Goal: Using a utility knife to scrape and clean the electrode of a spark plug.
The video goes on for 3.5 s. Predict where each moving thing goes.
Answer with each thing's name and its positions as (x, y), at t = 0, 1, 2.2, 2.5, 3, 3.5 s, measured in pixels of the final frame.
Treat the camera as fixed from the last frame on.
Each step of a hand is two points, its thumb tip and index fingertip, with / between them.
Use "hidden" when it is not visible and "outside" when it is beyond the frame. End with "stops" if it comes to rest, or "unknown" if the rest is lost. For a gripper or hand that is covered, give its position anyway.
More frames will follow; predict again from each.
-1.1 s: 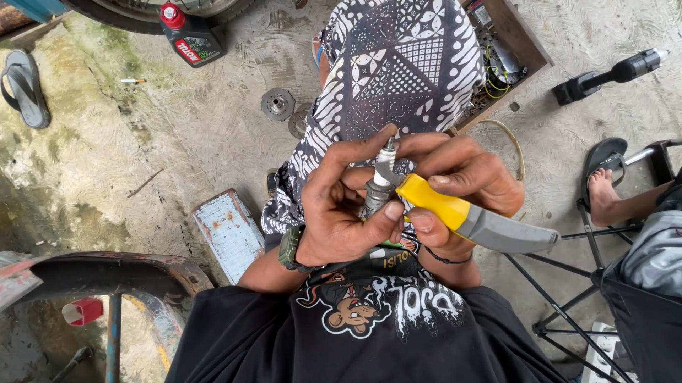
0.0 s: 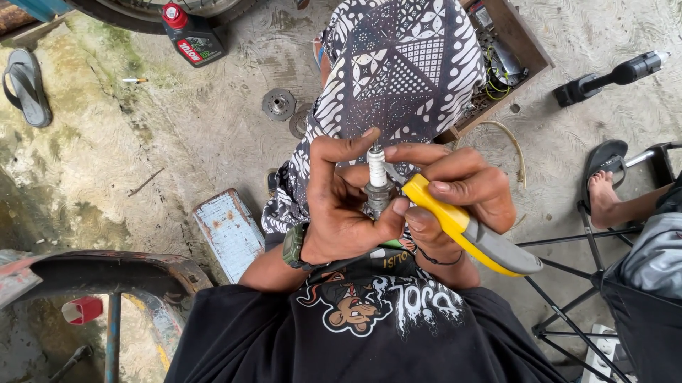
yellow and gray utility knife: (466, 228) (469, 227) (478, 218) (465, 221) (475, 218) (476, 215)
left hand: (403, 201)/(368, 148) (404, 204)/(375, 148) (402, 203)/(382, 147) (393, 202)/(369, 146) (399, 204)/(377, 149) (402, 203)/(378, 145)
right hand: (420, 208)/(433, 188) (423, 213)/(440, 191) (427, 211)/(445, 191) (410, 212)/(431, 197) (424, 210)/(443, 189) (436, 206)/(455, 183)

